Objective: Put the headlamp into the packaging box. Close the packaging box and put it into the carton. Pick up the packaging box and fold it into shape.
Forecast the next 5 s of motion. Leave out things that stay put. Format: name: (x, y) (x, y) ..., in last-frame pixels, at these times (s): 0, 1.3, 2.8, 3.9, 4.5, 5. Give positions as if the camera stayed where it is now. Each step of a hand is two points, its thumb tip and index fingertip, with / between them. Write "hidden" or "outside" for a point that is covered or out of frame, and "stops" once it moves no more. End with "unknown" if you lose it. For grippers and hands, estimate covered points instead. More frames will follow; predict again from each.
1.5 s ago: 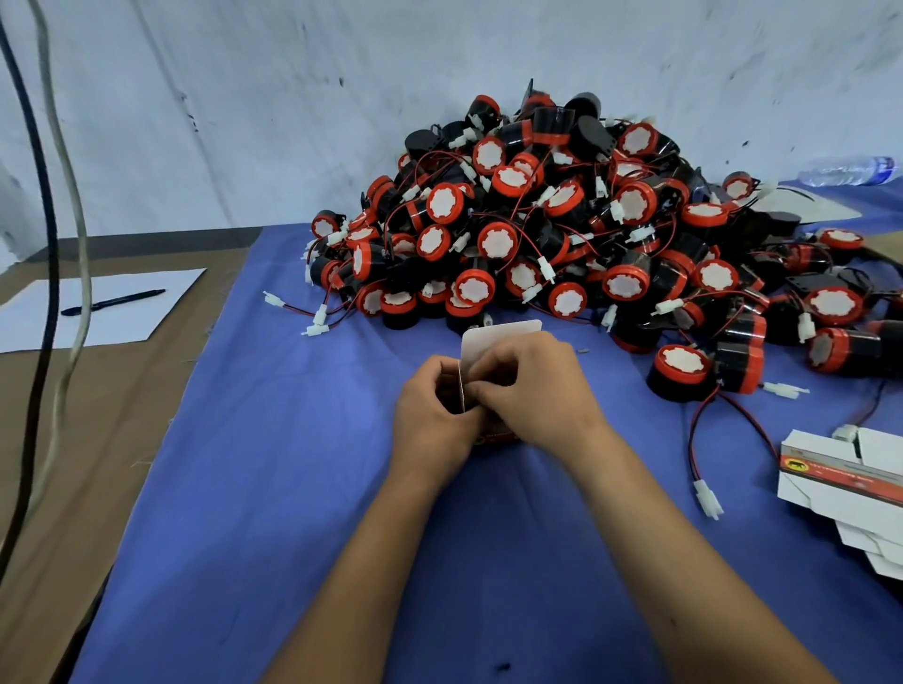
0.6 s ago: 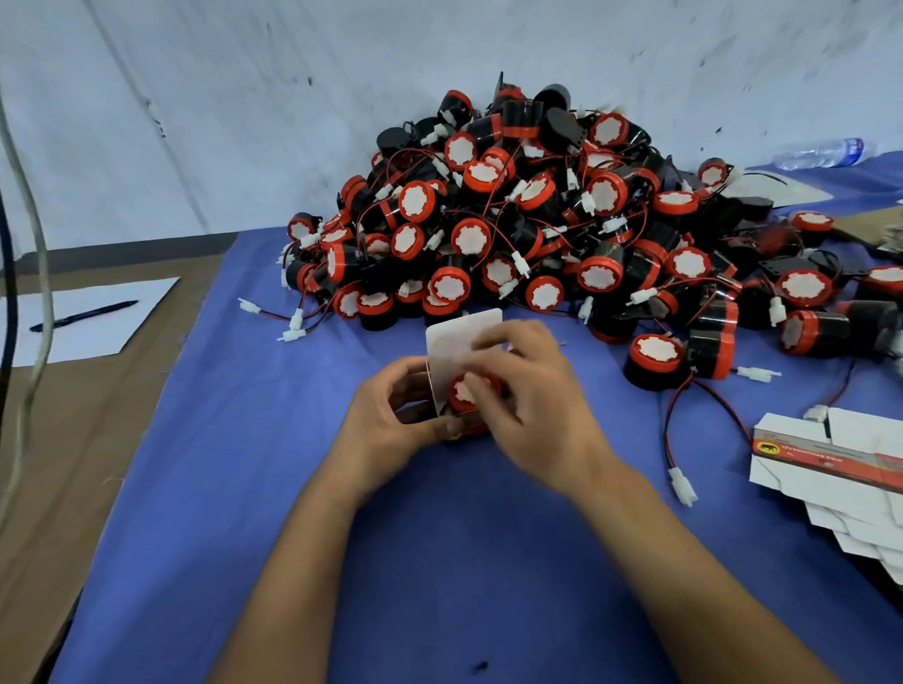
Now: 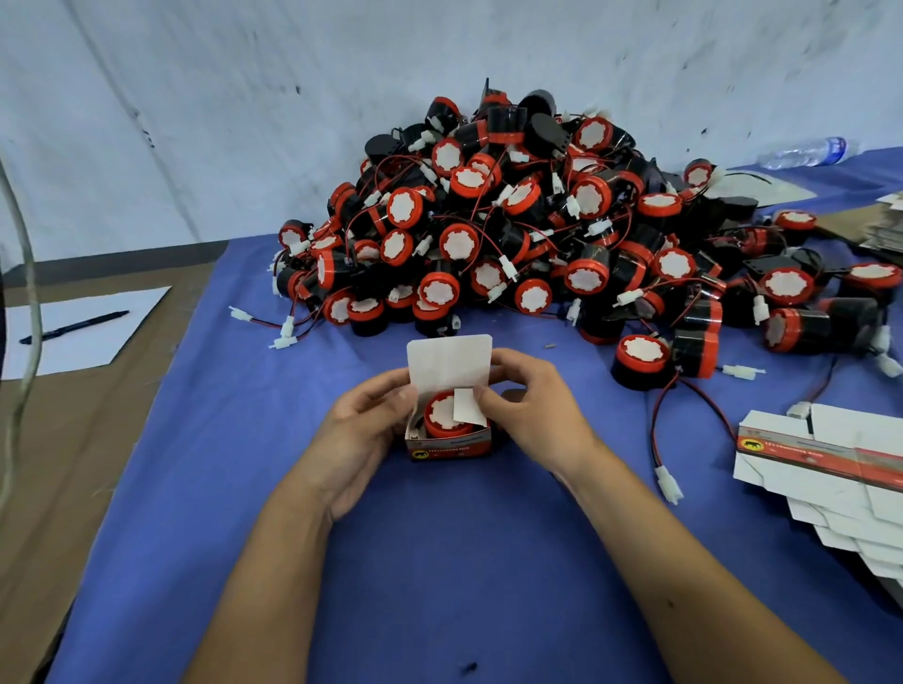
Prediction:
red and white packaging box: (449, 420) (449, 414) (451, 403) (826, 314) hidden hidden
left hand: (419, 394)/(433, 374) (451, 443)/(443, 393) (439, 407)/(436, 394) (781, 336)/(834, 260) outside (864, 414)/(873, 389)
right hand: (476, 385)/(462, 357) (453, 433)/(448, 391) (468, 404)/(456, 390) (837, 285)/(837, 275) outside outside

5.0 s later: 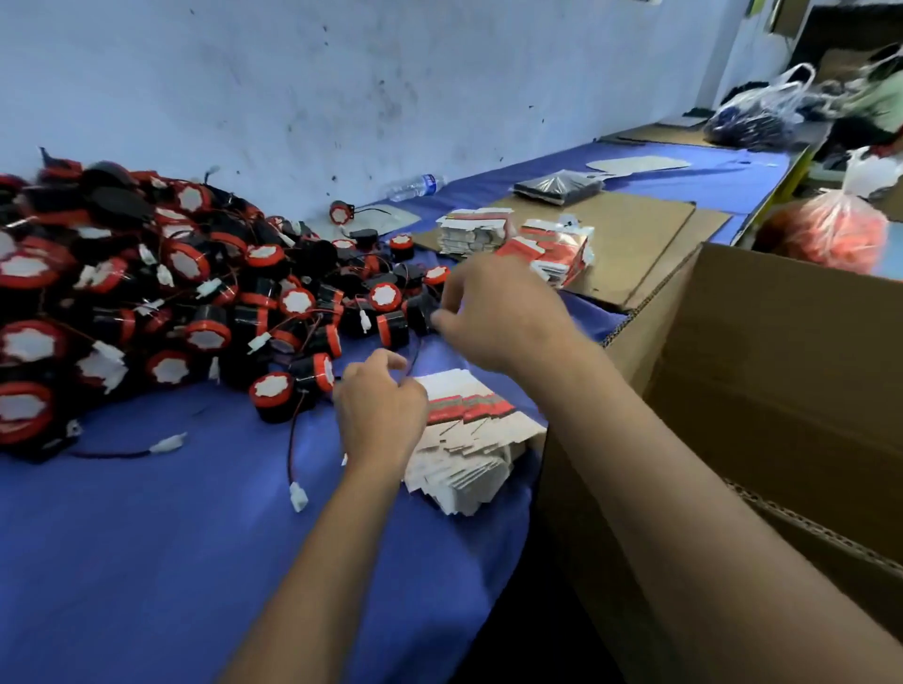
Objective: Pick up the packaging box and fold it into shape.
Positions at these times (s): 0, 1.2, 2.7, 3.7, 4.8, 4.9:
red and white packaging box: (449, 406) (28, 518) outside outside (40, 503) (55, 500)
left hand: (399, 384)/(405, 364) (27, 557)/(57, 504) outside/(12, 471) outside (85, 523)/(1, 455) (88, 520)/(18, 454)
right hand: (446, 311)/(456, 318) (36, 477)/(87, 499) outside/(15, 523) outside (35, 524)/(21, 471) (53, 511)/(22, 465)

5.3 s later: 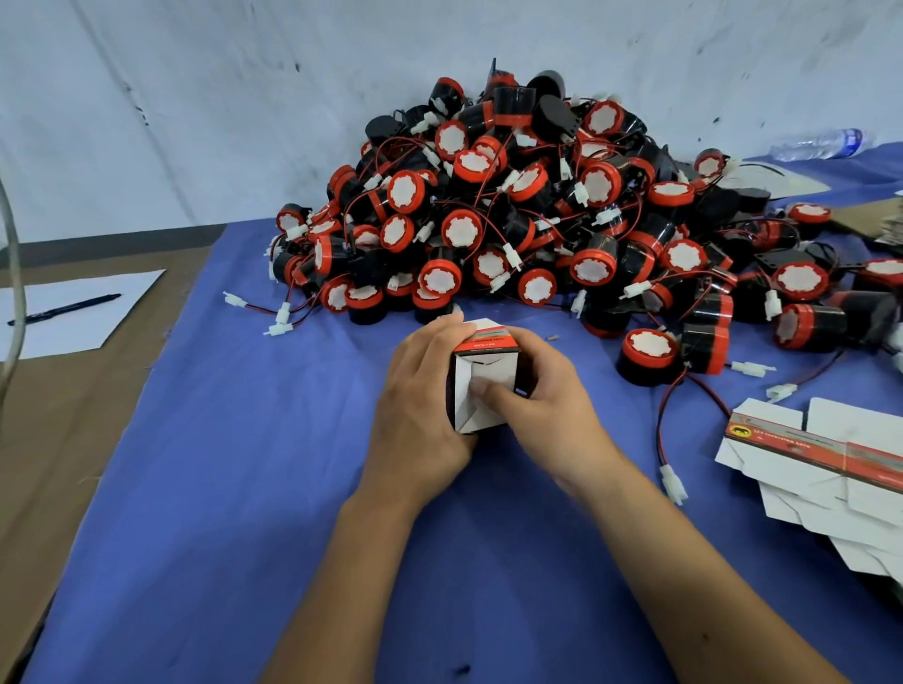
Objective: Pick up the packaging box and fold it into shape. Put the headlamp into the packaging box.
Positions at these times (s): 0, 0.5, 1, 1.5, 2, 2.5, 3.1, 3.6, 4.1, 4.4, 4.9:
red and white packaging box: (484, 375) (472, 390) (500, 357) (398, 364) (387, 360) (430, 377) (435, 388) (433, 364) (435, 367) (431, 363) (457, 361)
red and black headlamp: (439, 276) (439, 276) (439, 276) (439, 276) (427, 285) (542, 222) (431, 356) (433, 378) (433, 382) (433, 378) (457, 382)
left hand: (482, 402)/(468, 324) (495, 423)/(467, 326) (467, 424)/(462, 349) (352, 368)/(356, 358) (340, 372)/(340, 356) (389, 385)/(403, 361) (403, 369)/(424, 351) (414, 371)/(419, 354) (437, 369)/(427, 356) (442, 370)/(431, 369) (457, 371)/(452, 352)
right hand: (475, 381)/(476, 336) (480, 407)/(473, 365) (497, 401)/(508, 388) (506, 333)/(485, 332) (421, 296)/(418, 245) (604, 193)/(490, 219) (417, 377)/(437, 340) (429, 387)/(449, 356) (484, 371)/(476, 373) (469, 363)/(458, 365) (478, 358)/(475, 351)

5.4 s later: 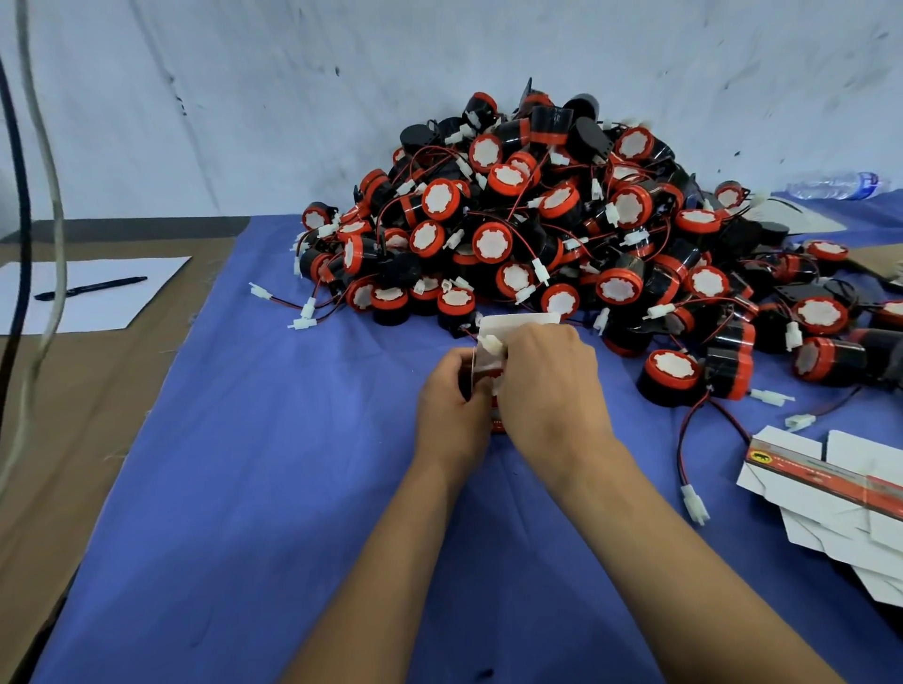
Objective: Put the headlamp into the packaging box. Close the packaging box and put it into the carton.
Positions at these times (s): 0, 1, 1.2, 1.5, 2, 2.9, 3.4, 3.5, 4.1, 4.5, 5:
red and white packaging box: (494, 369) (507, 348) (505, 355) (503, 371) (486, 374) (498, 407) (498, 414) (499, 414) (506, 409) (503, 409) (500, 396)
left hand: (486, 371)/(494, 359) (495, 377)/(491, 377) (491, 379)/(495, 367) (495, 395)/(498, 364) (508, 444)/(508, 374) (465, 378)/(474, 372) (470, 389)/(493, 375) (466, 399)/(498, 381) (508, 428)/(499, 403) (496, 445)/(496, 376) (502, 418)/(495, 370)
right hand: (533, 363)/(510, 368) (472, 333)/(488, 386) (481, 356)/(467, 376) (486, 378)/(474, 380) (501, 391)/(487, 393) (521, 373)/(524, 367) (518, 421)/(507, 379) (517, 429)/(508, 379) (511, 432)/(511, 392) (514, 401)/(503, 370) (521, 407)/(493, 366)

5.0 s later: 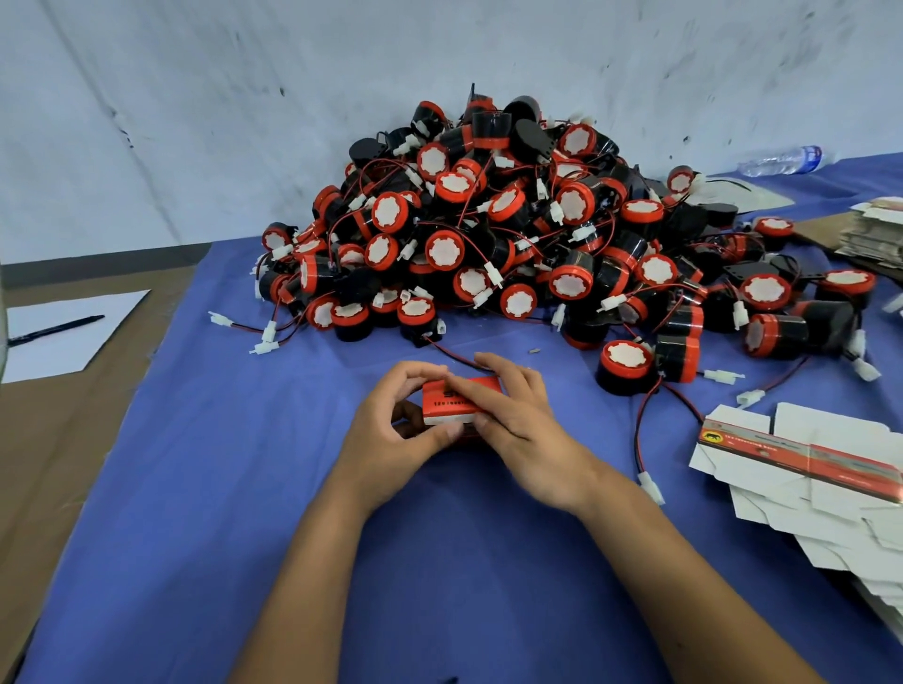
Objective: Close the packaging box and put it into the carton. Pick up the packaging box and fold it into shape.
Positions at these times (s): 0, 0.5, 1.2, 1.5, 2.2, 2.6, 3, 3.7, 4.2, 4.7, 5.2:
red and white packaging box: (457, 403) (462, 399) (772, 303) hidden hidden hidden hidden hidden hidden hidden hidden
red and white packaging box: (801, 456) (801, 456) (801, 456) (801, 456) (801, 456) (786, 480) (779, 397) (442, 384) (442, 393) (391, 379) (417, 375)
left hand: (460, 425)/(449, 378) (433, 420)/(450, 389) (731, 327)/(754, 280) outside outside (704, 490)/(762, 433) (690, 407)/(724, 332) (437, 398)/(445, 379) (465, 428)/(457, 366) (415, 355)/(418, 358) (349, 337)/(402, 330)
right hand: (479, 411)/(449, 374) (489, 425)/(474, 403) (782, 292)/(782, 264) outside outside (761, 503)/(796, 479) (815, 379)/(830, 320) (442, 372)/(471, 338) (476, 360)/(471, 339) (419, 418)/(432, 342) (428, 410)/(441, 355)

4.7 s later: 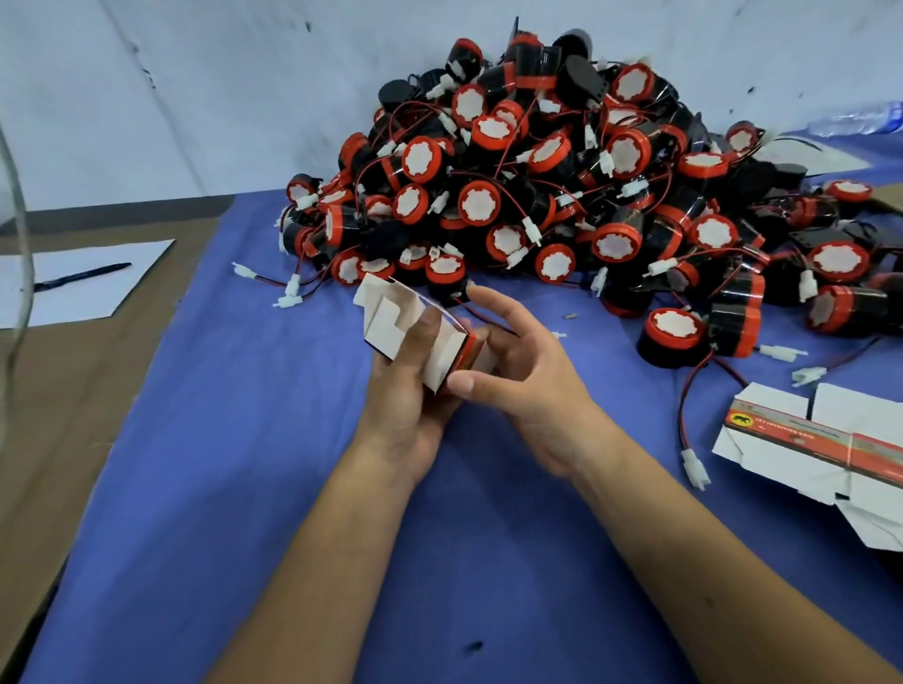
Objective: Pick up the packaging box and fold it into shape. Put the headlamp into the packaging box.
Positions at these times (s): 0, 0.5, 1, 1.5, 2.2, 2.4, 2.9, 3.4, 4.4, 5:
red and white packaging box: (419, 336) (447, 333) (427, 334) (448, 349) (461, 355) (464, 355) (468, 352) (454, 356) (451, 363) (472, 363)
left hand: (446, 311)/(446, 317) (376, 287)/(432, 284) (429, 340)/(408, 274) (412, 308)/(431, 276) (486, 412)/(457, 285) (489, 397)/(460, 294) (494, 394)/(456, 291) (484, 403)/(454, 303) (421, 349)/(429, 338) (457, 347)/(457, 343)
right hand: (449, 377)/(464, 298) (457, 371)/(472, 313) (426, 389)/(435, 329) (442, 342)/(438, 329) (454, 359)/(451, 329) (461, 362)/(455, 330) (462, 365)/(454, 323) (452, 378)/(450, 346) (555, 327)/(575, 289) (614, 280)/(625, 206)

